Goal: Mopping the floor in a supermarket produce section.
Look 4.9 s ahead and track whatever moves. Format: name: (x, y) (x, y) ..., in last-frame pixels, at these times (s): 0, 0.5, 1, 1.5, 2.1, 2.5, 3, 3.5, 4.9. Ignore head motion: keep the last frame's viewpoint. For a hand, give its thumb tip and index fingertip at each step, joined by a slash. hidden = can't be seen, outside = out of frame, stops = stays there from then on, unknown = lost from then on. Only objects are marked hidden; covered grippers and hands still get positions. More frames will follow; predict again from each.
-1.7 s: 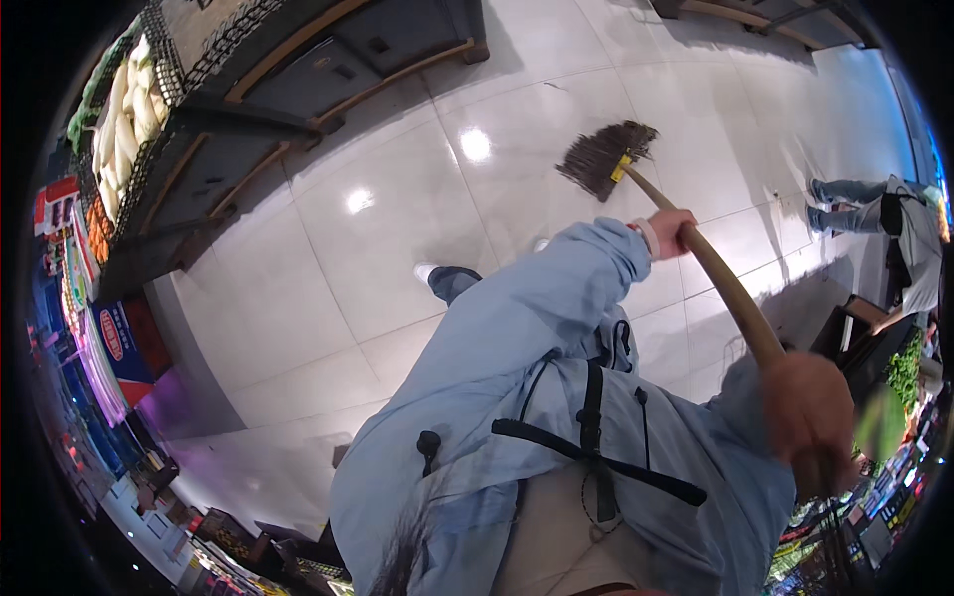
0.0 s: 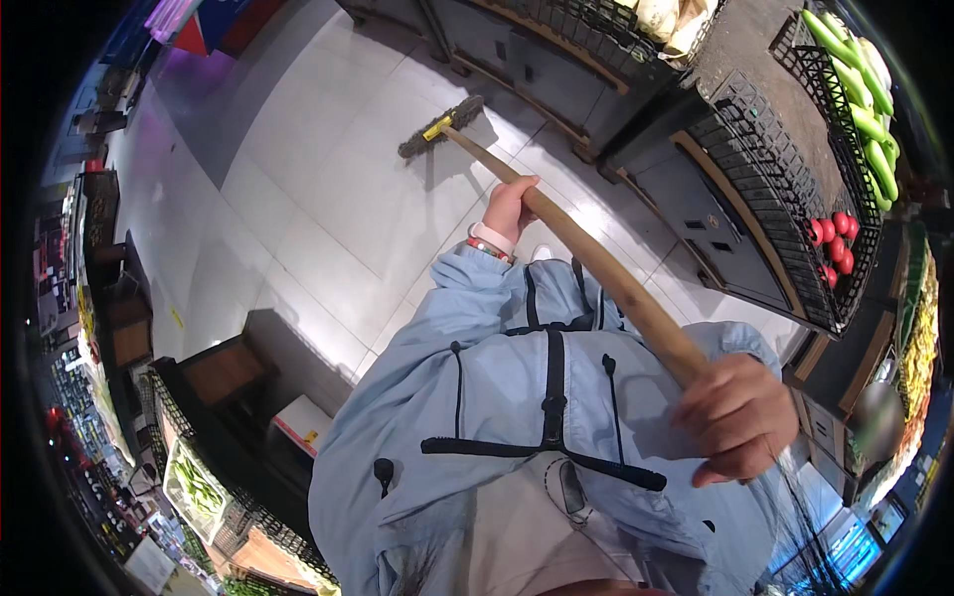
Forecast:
string mop with wooden handle: (514, 179) (492, 119) (435, 31) outside (377, 60) (384, 66) (372, 89) (364, 94) (442, 79)
left hand: (534, 182)/(533, 191) (522, 148)/(524, 155) (394, 173)/(388, 177) (382, 134)/(380, 137) (417, 9)/(420, 24) outside outside outside (586, 35)/(617, 25)
right hand: (693, 484)/(714, 453) (533, 191)/(558, 185) (490, 28)/(509, 44) outside (281, 115)/(277, 119) (316, 124)/(311, 125) (272, 161)/(269, 160) (273, 157)/(271, 166) (385, 107)/(373, 119)

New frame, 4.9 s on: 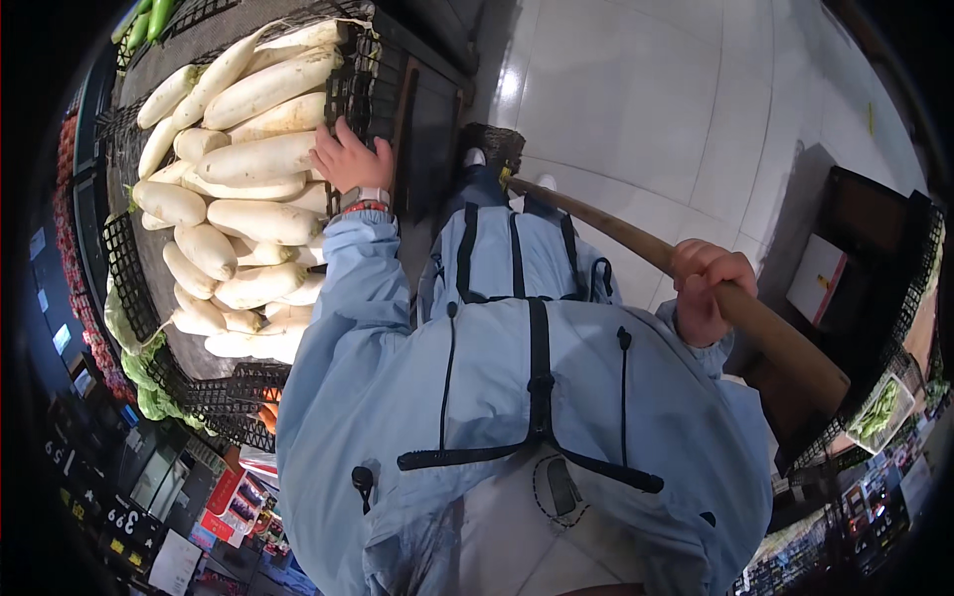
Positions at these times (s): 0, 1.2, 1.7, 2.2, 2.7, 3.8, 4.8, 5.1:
string mop with wooden handle: (611, 226) (617, 239) (640, 211) (644, 182) (642, 185) (685, 192) (672, 198) (669, 190)
right hand: (693, 275)/(708, 282) (694, 319)/(701, 324) (756, 294)/(762, 290) (739, 213)/(743, 220) (764, 240)/(762, 250) (822, 267)/(814, 272) (786, 268)/(784, 272) (792, 241)/(788, 249)

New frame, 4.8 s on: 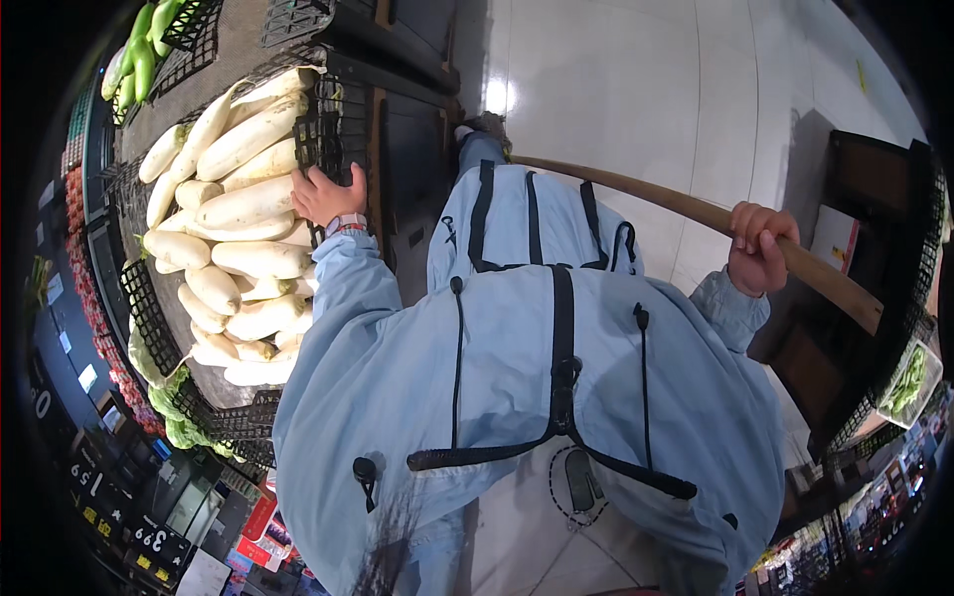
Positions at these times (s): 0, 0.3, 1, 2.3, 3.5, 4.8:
string mop with wooden handle: (626, 183) (622, 175) (624, 154) (630, 176) (607, 166) (546, 118)
right hand: (765, 238)/(765, 242) (767, 206)/(765, 216) (792, 186)/(786, 190) (794, 210)/(787, 218) (754, 160)/(749, 173) (641, 86)/(648, 100)

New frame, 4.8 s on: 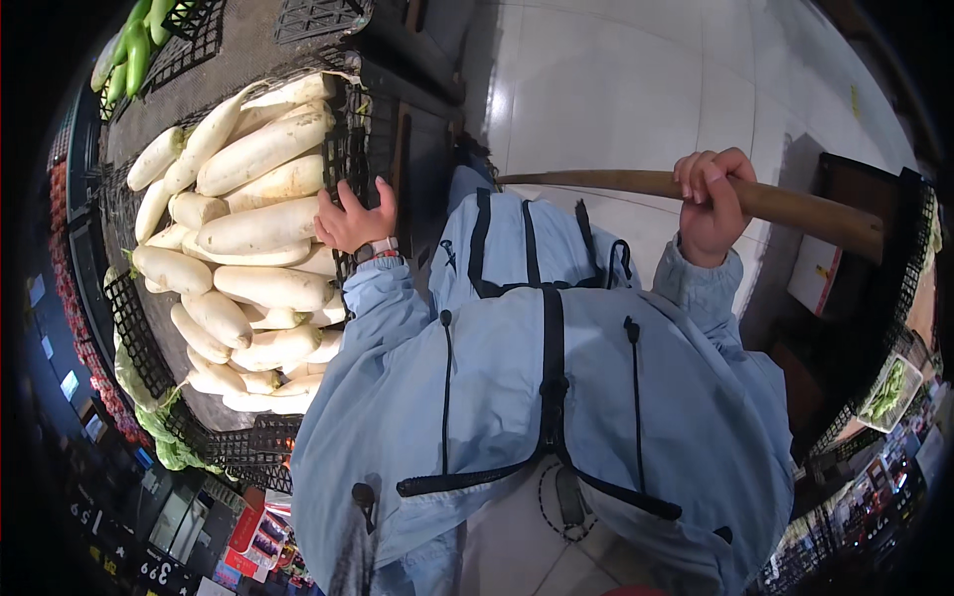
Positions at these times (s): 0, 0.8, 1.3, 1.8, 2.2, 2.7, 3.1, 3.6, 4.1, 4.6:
string mop with wooden handle: (619, 180) (608, 180) (645, 243) (630, 351) (603, 447) (636, 358) (639, 349) (634, 287) (650, 333) (642, 332)
left hand: (377, 177)/(342, 180) (378, 183)/(343, 186) (369, 172)/(336, 175) (483, 324)/(478, 318) (512, 377)/(515, 373) (585, 270)/(585, 277) (576, 271)/(574, 284) (590, 237)/(592, 248) (621, 270)/(613, 274) (606, 274)/(599, 279)
right hand: (714, 167)/(717, 180) (742, 189)/(743, 200) (779, 268)/(771, 279) (745, 415)/(736, 422) (699, 525)/(709, 508) (704, 513)/(717, 505) (791, 494)/(798, 480) (780, 425)/(786, 415) (795, 519)/(799, 503) (774, 487)/(778, 475)

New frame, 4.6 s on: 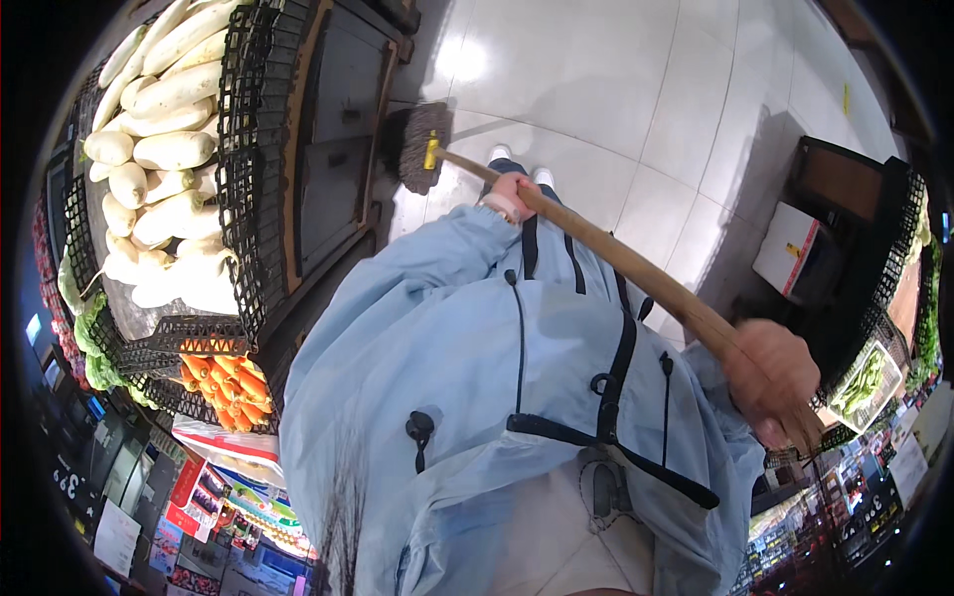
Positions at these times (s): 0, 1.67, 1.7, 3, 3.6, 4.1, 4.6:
string mop with wooden handle: (534, 200) (465, 76) (465, 66) (412, 22) (391, 23) (411, 20) (447, 22)
left hand: (519, 173)/(511, 178) (488, 95)/(492, 102) (489, 93)/(493, 100) (452, 64)/(461, 72) (439, 66)/(448, 71) (447, 64)/(455, 71) (469, 66)/(477, 75)
right hand: (748, 420)/(753, 404) (684, 113)/(684, 98) (684, 89)/(684, 75) unknown

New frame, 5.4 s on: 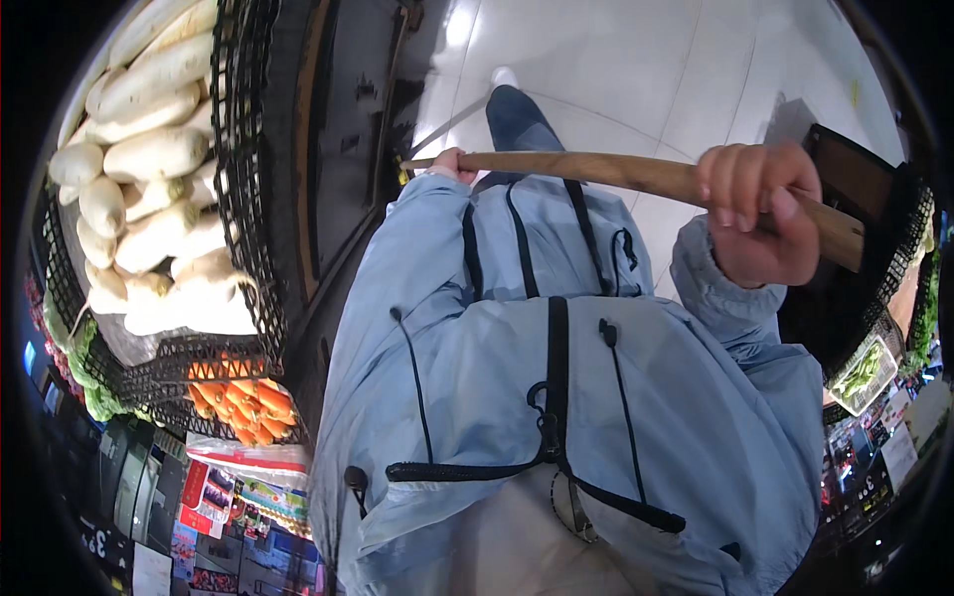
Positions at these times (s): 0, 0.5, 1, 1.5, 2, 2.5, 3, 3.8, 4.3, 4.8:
string mop with wooden handle: (477, 161) (511, 214) (587, 176) (651, 218) (568, 195) (481, 222) (557, 249) (456, 360) (396, 400) (353, 419)
left hand: (461, 144)/(461, 147) (472, 169)/(472, 173) (569, 144)/(568, 142) (642, 177)/(639, 176) (560, 155)/(558, 160) (480, 172)/(478, 178) (560, 191)/(565, 197) (298, 406)/(303, 380) (310, 359)/(315, 360) (314, 360)/(309, 362)
right hand: (791, 203)/(773, 203) (724, 398)/(727, 385) (784, 429)/(782, 414) (821, 503)/(831, 486) (762, 464)/(765, 447) (657, 417)/(661, 403) (741, 456)/(747, 438) (645, 510)/(639, 504) (482, 549)/(494, 545) (370, 527)/(386, 532)

